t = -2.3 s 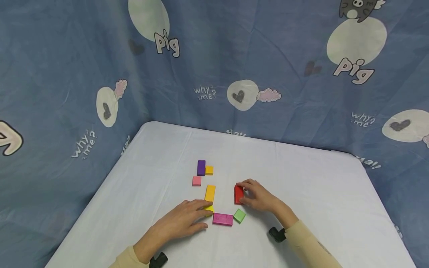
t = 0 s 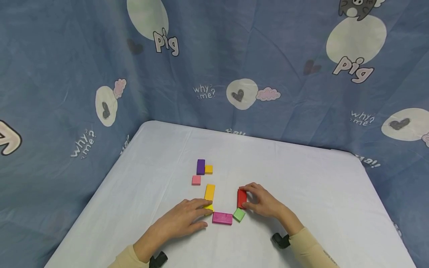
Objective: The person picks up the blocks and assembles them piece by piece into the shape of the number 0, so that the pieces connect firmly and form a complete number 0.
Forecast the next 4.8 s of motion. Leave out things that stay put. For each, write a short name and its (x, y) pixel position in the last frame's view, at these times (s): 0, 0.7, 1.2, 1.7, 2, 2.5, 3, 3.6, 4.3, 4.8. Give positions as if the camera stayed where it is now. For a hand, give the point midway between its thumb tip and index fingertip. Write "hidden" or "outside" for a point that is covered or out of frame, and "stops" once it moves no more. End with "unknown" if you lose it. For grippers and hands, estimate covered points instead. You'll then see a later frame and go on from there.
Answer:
small pink square block: (196, 180) (196, 180) (196, 180) (196, 180) (196, 180) (196, 180) (196, 180) (197, 180) (203, 179) (208, 178)
right hand: (234, 196) (236, 197) (229, 222) (224, 228) stops

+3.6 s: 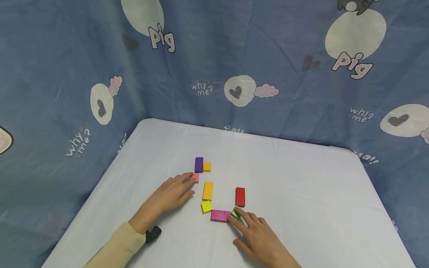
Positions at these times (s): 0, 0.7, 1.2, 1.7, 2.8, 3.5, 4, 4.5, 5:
small pink square block: (194, 178) (201, 177) (206, 176) (206, 177) (212, 176) stops
left hand: (189, 187) (194, 184) (197, 181) (198, 180) (202, 180) (201, 181) (197, 200) (201, 215) (202, 217)
right hand: (223, 228) (223, 229) (223, 228) (223, 229) (223, 228) (223, 228) (223, 229) (223, 228) (230, 202)

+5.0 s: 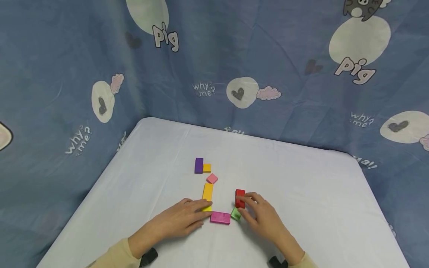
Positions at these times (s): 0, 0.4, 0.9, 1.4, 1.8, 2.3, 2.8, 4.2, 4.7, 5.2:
small orange-yellow square block: (207, 168) (207, 168) (207, 168) (207, 168) (207, 168) (207, 168) (208, 169) (218, 170) stops
right hand: (231, 204) (234, 179) (224, 168) (211, 165) (207, 164) (207, 166) (208, 166) (212, 170) (213, 171) (213, 173)

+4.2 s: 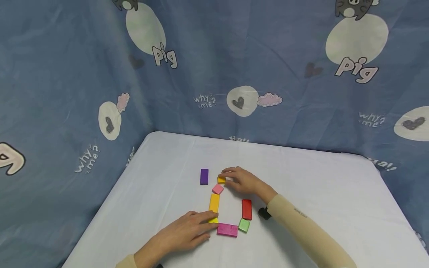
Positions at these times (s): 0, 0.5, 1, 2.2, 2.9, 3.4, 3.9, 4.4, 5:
small orange-yellow square block: (222, 179) (224, 180) (224, 180) (237, 185) (242, 189) (243, 191) stops
right hand: (217, 179) (218, 180) (218, 182) (229, 184) (235, 187) stops

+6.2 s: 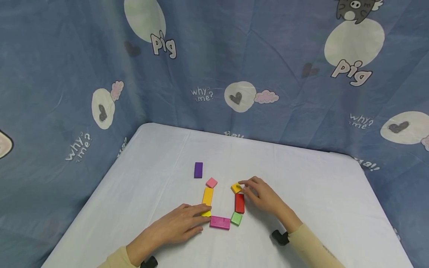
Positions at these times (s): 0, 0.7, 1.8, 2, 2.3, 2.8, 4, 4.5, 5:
purple rectangular block: (198, 170) (198, 170) (198, 170) (199, 170) (201, 169) (203, 168) (209, 170) (214, 172) (218, 173)
left hand: (201, 224) (201, 225) (191, 178) (192, 176) (194, 174) (194, 168) (200, 167) (206, 168) (209, 169)
right hand: (234, 187) (225, 226) (227, 225) unknown

